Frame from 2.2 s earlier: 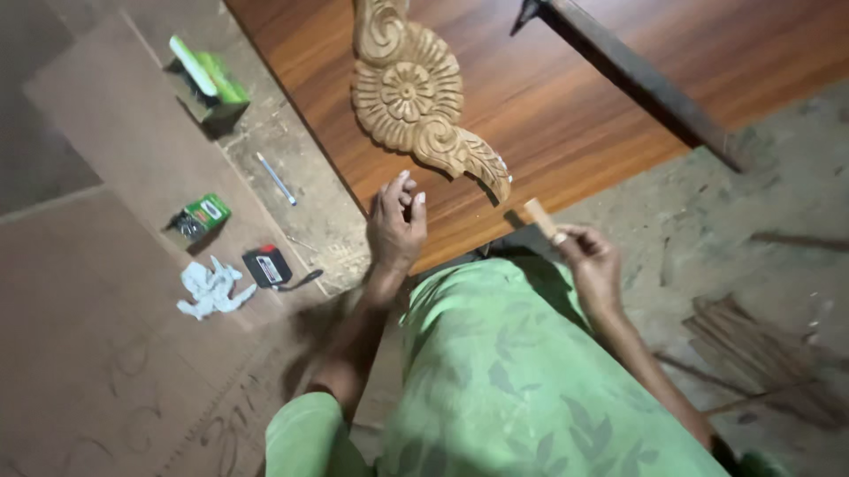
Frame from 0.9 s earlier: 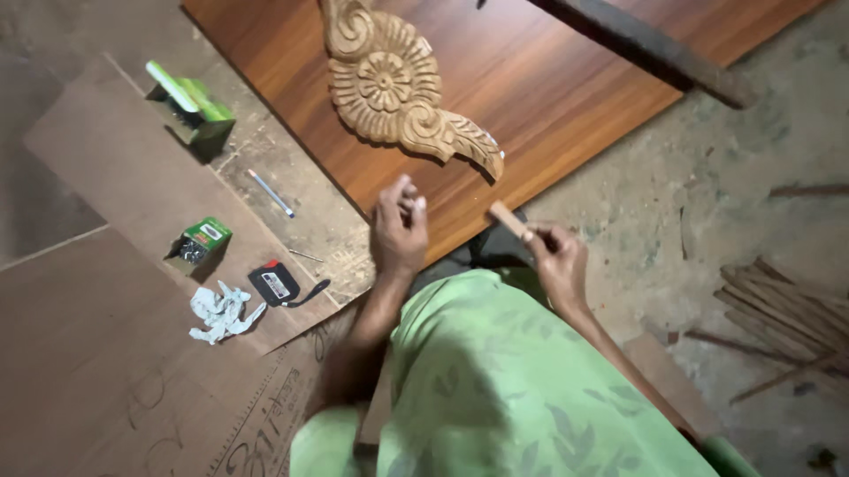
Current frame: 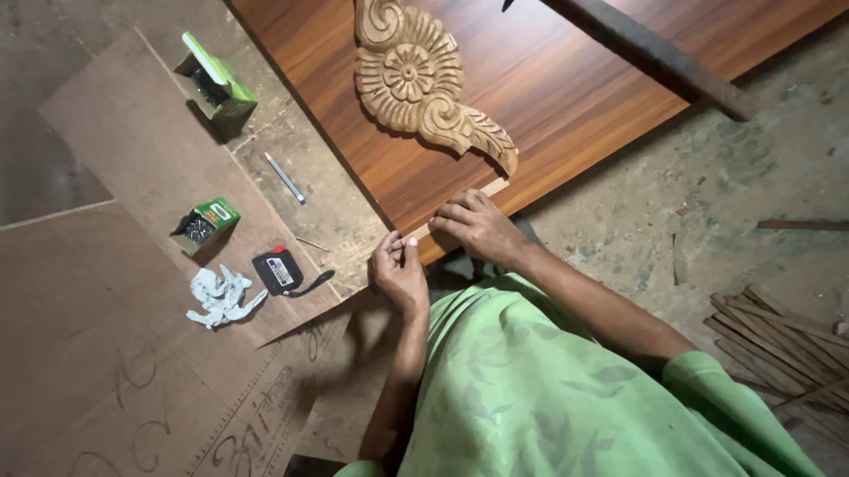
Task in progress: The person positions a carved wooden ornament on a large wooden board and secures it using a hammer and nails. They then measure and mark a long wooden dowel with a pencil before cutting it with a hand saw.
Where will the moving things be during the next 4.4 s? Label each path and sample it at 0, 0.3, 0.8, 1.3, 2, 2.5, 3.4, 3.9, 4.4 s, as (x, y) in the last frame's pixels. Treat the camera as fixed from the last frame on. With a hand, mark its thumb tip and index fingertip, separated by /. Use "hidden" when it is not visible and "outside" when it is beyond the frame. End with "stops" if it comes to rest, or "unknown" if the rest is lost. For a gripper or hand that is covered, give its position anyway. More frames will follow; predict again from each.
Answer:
hammer: (624, 40) (624, 40) (624, 40) (624, 40) (624, 40) (624, 40) (597, 169) (588, 189) (599, 190)
left hand: (410, 240)/(394, 232) (412, 238)/(395, 230) (414, 238)/(394, 228) (414, 237)/(394, 228) (415, 241)/(391, 230) (488, 168)/(499, 127) (486, 175)/(502, 137) (490, 160)/(503, 135) (489, 161)/(504, 133)
right hand: (456, 235)/(435, 220) (461, 235)/(438, 217) (507, 200)/(503, 184) (533, 187)/(521, 158) (528, 190)/(521, 158) (619, 104)/(630, 66) (610, 221)/(625, 180) (613, 244)/(613, 215) (608, 243)/(612, 208)

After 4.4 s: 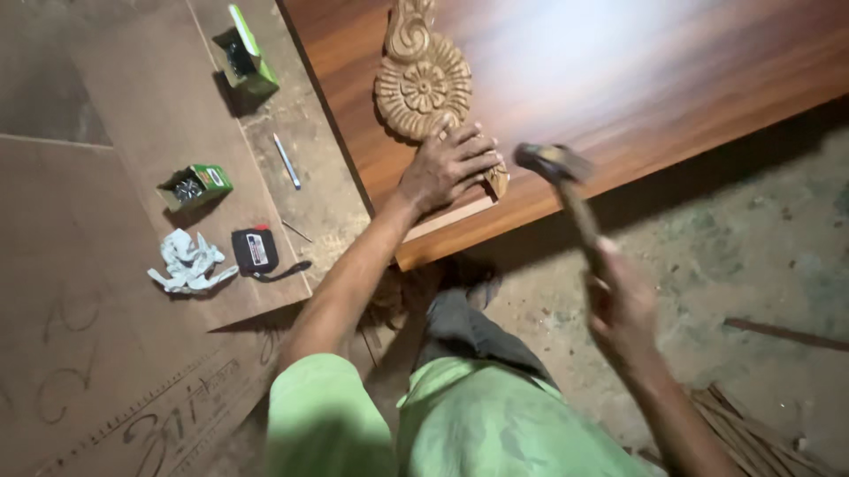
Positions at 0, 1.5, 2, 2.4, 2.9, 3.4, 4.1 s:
thin wooden strip: (447, 219) (447, 219) (436, 224) (372, 36) outside outside outside
hammer: (580, 219) (605, 144) (594, 71) (591, 58) (597, 55) (591, 64) (576, 26)
left hand: (483, 180)/(501, 155) (391, 222)/(361, 203) (387, 241)/(377, 238) (313, 70)/(307, 71) outside (291, 2)/(284, 7) outside
right hand: (582, 272)/(590, 237) (608, 195)/(621, 152) (603, 103)/(607, 62) (601, 96)/(609, 58) (599, 89)/(610, 50) (598, 93)/(609, 52) (452, 6)/outside

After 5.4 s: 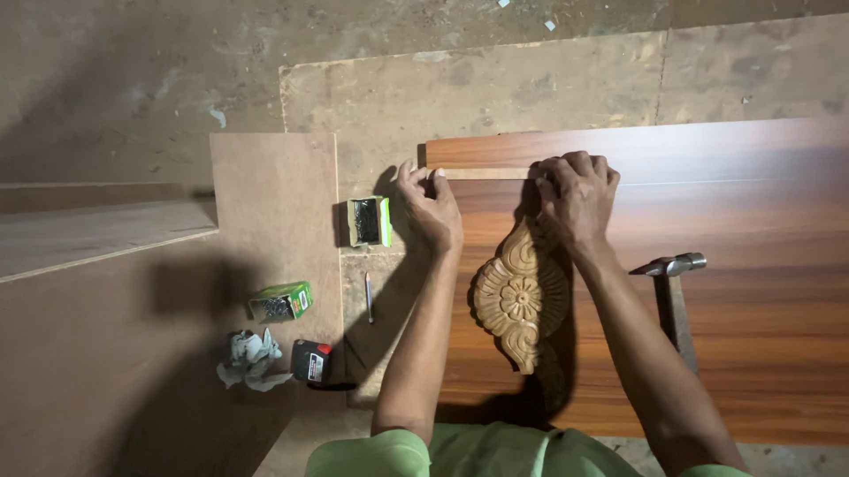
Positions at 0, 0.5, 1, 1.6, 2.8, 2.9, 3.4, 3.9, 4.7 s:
hammer: (679, 338) (679, 338) (679, 338) (679, 338) (679, 338) (679, 338) (679, 349) (620, 293) (638, 268)
left hand: (438, 173)/(408, 161) (446, 173)/(402, 162) (449, 174)/(409, 162) (449, 173)/(415, 160) (565, 238)/(548, 197) (554, 236)/(544, 198) (565, 233)/(541, 203) (561, 235)/(534, 202) (565, 228)/(537, 199)
right hand: (542, 180)/(549, 167) (541, 182)/(546, 165) (551, 187)/(557, 159) (609, 271)/(624, 248) (569, 213)/(583, 213) (569, 214)/(582, 215) (655, 327)/(698, 309) (627, 320)/(650, 286) (653, 325)/(659, 296)

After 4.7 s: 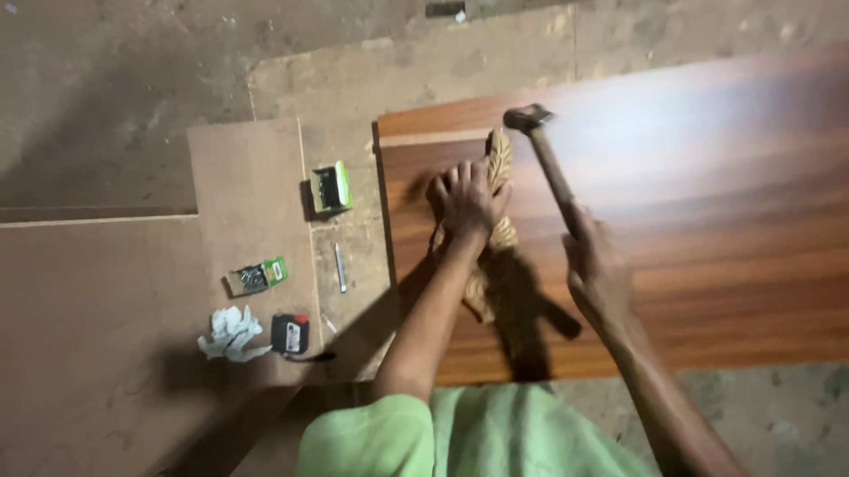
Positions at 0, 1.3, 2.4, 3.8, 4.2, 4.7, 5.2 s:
thin wooden strip: (432, 138) (453, 147) (515, 397) (518, 392) (592, 311) (524, 67) (494, 84)
hammer: (565, 205) (634, 225) stops
left hand: (508, 189)/(480, 164) (433, 144)/(446, 127) (436, 266)/(427, 240) (439, 264)/(428, 238) (439, 264)/(425, 236) (443, 260)/(418, 234) (444, 253)/(423, 231)
right hand: (578, 249)/(579, 221) (631, 238)/(638, 212) (520, 409)/(517, 402) (517, 406)/(518, 391) (604, 322)/(601, 309) (524, 73)/(523, 79) (481, 96)/(474, 105)

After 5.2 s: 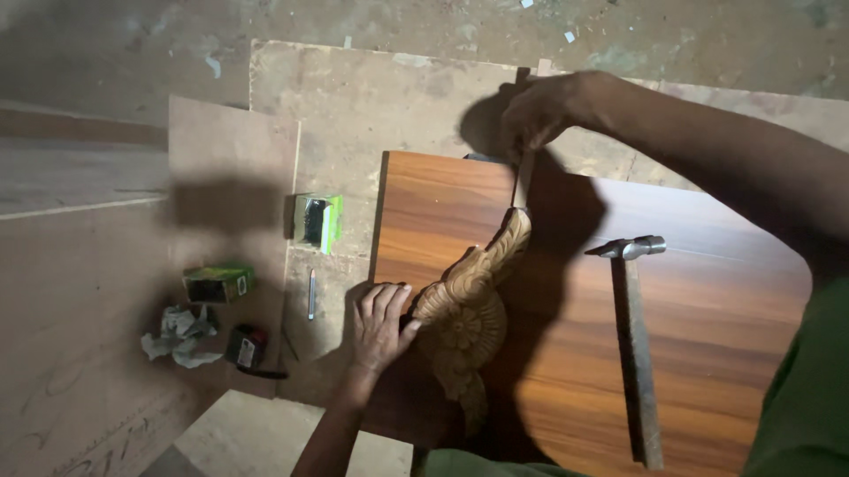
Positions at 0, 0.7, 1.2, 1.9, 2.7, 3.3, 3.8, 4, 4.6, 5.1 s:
thin wooden strip: (528, 156) (496, 126) (363, 320) (260, 274) stops
green nail box with open lid flap: (317, 221) (317, 221) (317, 221) (320, 221) (200, 235) stops
small green nail box: (218, 284) (218, 284) (218, 284) (218, 284) (218, 284) (218, 284) (218, 284) (211, 279) (317, 286) (321, 289)
black and red tape measure: (247, 346) (247, 346) (247, 346) (242, 344) (240, 333) (228, 336) stops
left hand: (421, 320)/(405, 286) (419, 314)/(402, 280) (360, 341)/(355, 335) (249, 371)/(194, 357) (250, 352)/(201, 346) (282, 367)/(268, 360) (236, 333)/(183, 333) (218, 300)/(140, 297) (328, 319)/(281, 302) (395, 366)/(387, 350)
right hand: (510, 154)/(501, 157) (538, 108)/(515, 97) (327, 311)/(325, 281) (307, 254)/(300, 211) (218, 265)/(196, 213) (398, 459)/(395, 440) outside/(420, 457) outside/(430, 460) outside (596, 422)/(635, 425)

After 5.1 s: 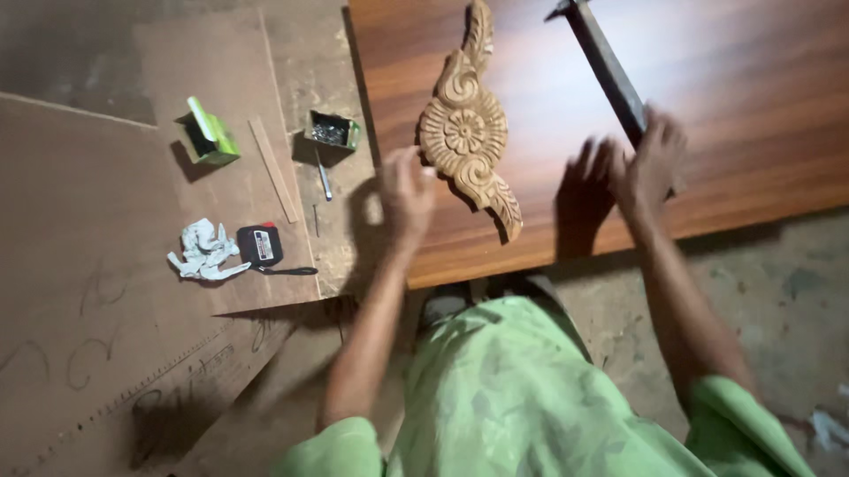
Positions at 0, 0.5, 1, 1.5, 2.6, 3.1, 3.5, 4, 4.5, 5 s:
hammer: (618, 93) (576, 136) (611, 156) (557, 160) (533, 157) (511, 153) (509, 161) (560, 140) (500, 157) (518, 143)
left hand: (425, 167)/(414, 148) (453, 133)/(422, 114) (455, 135)/(425, 117) (456, 137)/(427, 119) (463, 152)/(411, 145) (463, 159)/(416, 149) (464, 160)/(416, 150) (461, 155)/(412, 146) (462, 161)/(413, 149) (453, 168)/(411, 158)
right hand: (616, 142)/(648, 117) (594, 166)/(601, 130) (601, 175)/(600, 140) (580, 183)/(571, 151) (552, 180)/(538, 146) (544, 177)/(523, 145) (537, 176)/(521, 150) (534, 165)/(520, 134) (530, 178)/(513, 152) (531, 176)/(526, 146)

